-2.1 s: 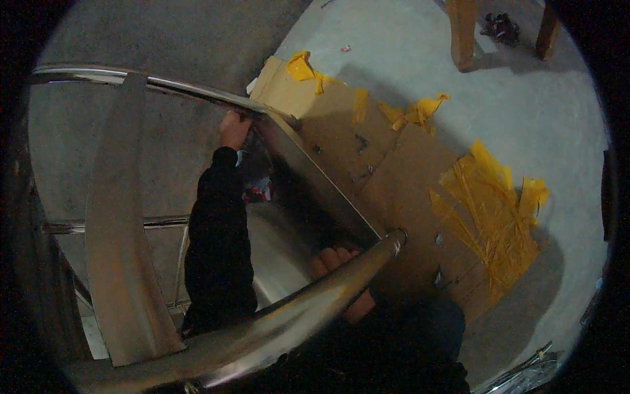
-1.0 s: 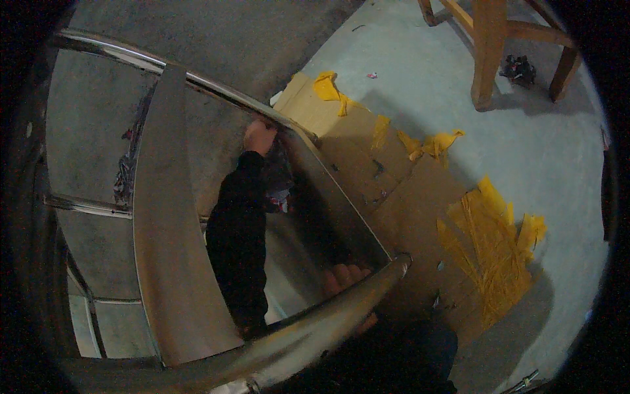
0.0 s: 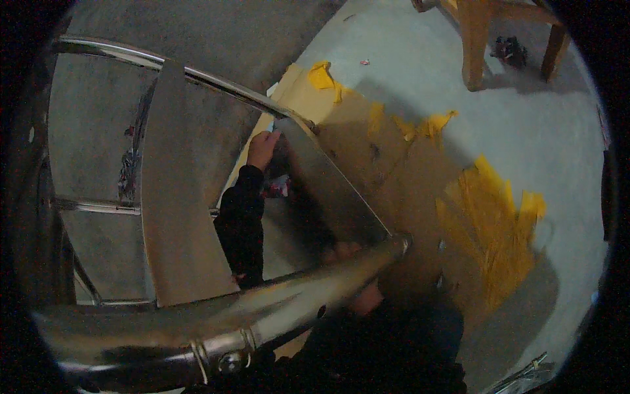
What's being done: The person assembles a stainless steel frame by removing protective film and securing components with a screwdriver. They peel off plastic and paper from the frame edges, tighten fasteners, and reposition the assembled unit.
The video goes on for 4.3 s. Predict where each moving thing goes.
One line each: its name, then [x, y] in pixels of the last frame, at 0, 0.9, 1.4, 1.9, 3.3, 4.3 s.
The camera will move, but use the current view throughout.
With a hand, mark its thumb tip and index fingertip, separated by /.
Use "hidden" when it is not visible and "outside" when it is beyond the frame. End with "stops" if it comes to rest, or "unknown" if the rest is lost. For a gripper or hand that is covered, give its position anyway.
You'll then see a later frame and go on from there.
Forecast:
small bunched dark protective film: [277, 177] hidden hidden hidden [298, 266] [298, 266]
left hand: [279, 132]/[271, 144] [268, 141]/[263, 143] [286, 185]/[281, 179] [308, 265]/[296, 243] [399, 231]/[385, 220] [400, 308]/[386, 301]
right hand: [336, 267]/[336, 254] [345, 242]/[345, 233] [342, 216]/[340, 203] [367, 191]/[379, 159] [570, 207]/[581, 205] outside

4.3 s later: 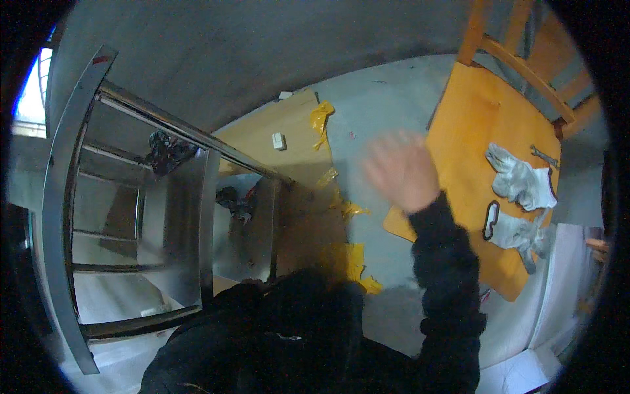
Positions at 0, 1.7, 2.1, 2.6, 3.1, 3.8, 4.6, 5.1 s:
left hand: [267, 287]/[265, 278] [313, 185]/[312, 186] [293, 160]/[279, 155] [299, 171]/[289, 170] [312, 170]/[313, 175] [228, 182]/[220, 188] [240, 181]/[234, 186] [247, 188]/[251, 193]
right hand: [368, 169]/[374, 160] [417, 173]/[429, 173] [436, 183]/[449, 186] [459, 184]/[465, 172] [283, 125]/[277, 121] [284, 131]/[280, 130] [212, 164]/[205, 161] [222, 163]/[218, 161]

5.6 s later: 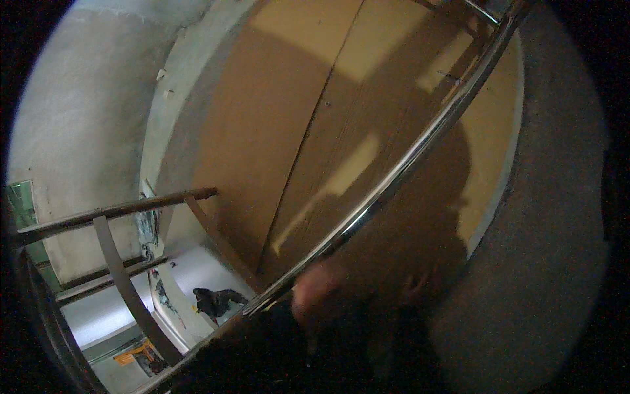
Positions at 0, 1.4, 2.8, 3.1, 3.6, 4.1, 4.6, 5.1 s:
large crumpled grey protective film: [182, 377] [182, 377] [182, 377] [182, 377] [150, 355] [136, 371] [201, 387] outside
left hand: [344, 289]/[343, 275] [414, 375]/[415, 367] unknown
right hand: [414, 275]/[431, 266] [453, 238]/[465, 230] [332, 271]/[334, 259] [218, 379]/[191, 382] [159, 371]/[150, 358] [144, 387]/[136, 372] [177, 387]/[176, 377] outside

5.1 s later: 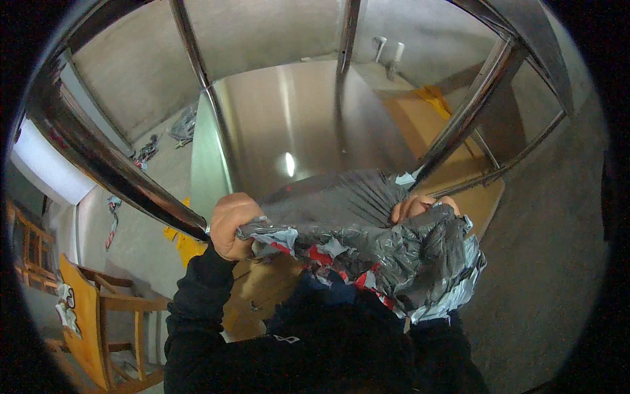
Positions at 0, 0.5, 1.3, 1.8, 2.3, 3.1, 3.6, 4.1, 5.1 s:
large crumpled grey protective film: [369, 241] [368, 256] [377, 279] [376, 287] [382, 292] [366, 285] [352, 272] [287, 258] [271, 266]
left hand: [263, 230]/[263, 219] [252, 239]/[256, 220] [258, 256]/[261, 223] [267, 245]/[262, 222] [275, 247]/[262, 222] [281, 281]/[266, 260] [282, 274]/[271, 266] [275, 282]/[270, 270] [183, 200]/[160, 194]
right hand: [419, 209]/[424, 220] [427, 236]/[428, 235] [421, 281]/[430, 275] [422, 296]/[430, 288] [433, 305]/[439, 296] [418, 296]/[426, 279] [397, 298]/[399, 269] [304, 256]/[277, 222] [287, 265]/[262, 251]

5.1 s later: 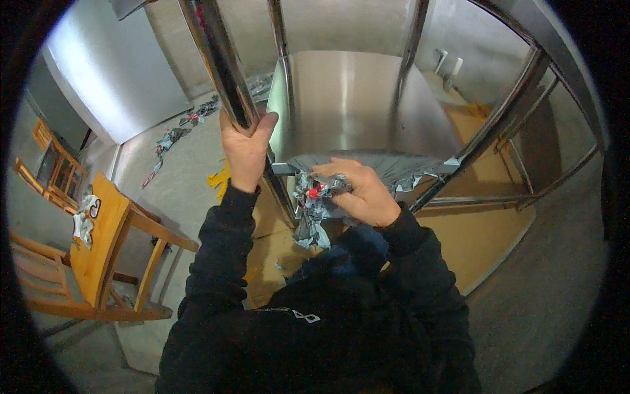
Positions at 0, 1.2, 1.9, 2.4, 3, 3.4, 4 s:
large crumpled grey protective film: [323, 192] [354, 204] [375, 215] [396, 210] [404, 226] [404, 233] [417, 253]
left hand: [265, 114]/[243, 108] [264, 116]/[238, 110] [319, 187]/[330, 179] [384, 172]/[395, 176] [391, 186]/[400, 194] [390, 193]/[396, 202] [405, 225]/[401, 234]
right hand: [336, 197]/[318, 179] [348, 236]/[334, 221] [371, 256]/[356, 238] [377, 268]/[369, 250] [409, 188]/[402, 162] [412, 189]/[407, 173] [423, 215]/[421, 199]

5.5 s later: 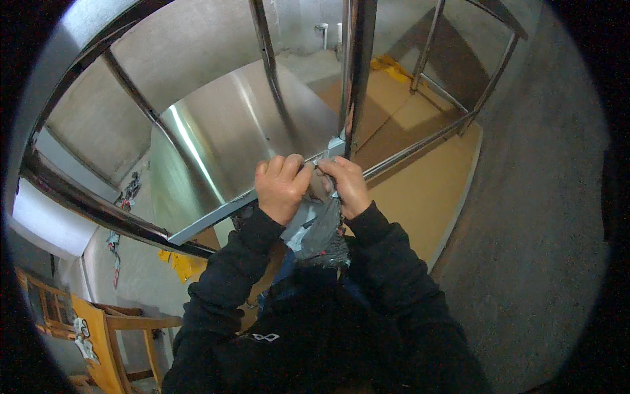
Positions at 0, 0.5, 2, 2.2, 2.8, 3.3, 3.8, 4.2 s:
large crumpled grey protective film: [317, 227] [321, 212] [316, 217] [316, 221] [317, 224] [327, 211] [326, 217] [329, 211]
right hand: [322, 161]/[321, 170] [331, 151]/[331, 160] [318, 162]/[320, 170] [318, 162]/[321, 170] [327, 155]/[328, 165] [329, 149]/[329, 159] [334, 151]/[339, 157] [336, 149]/[341, 156]

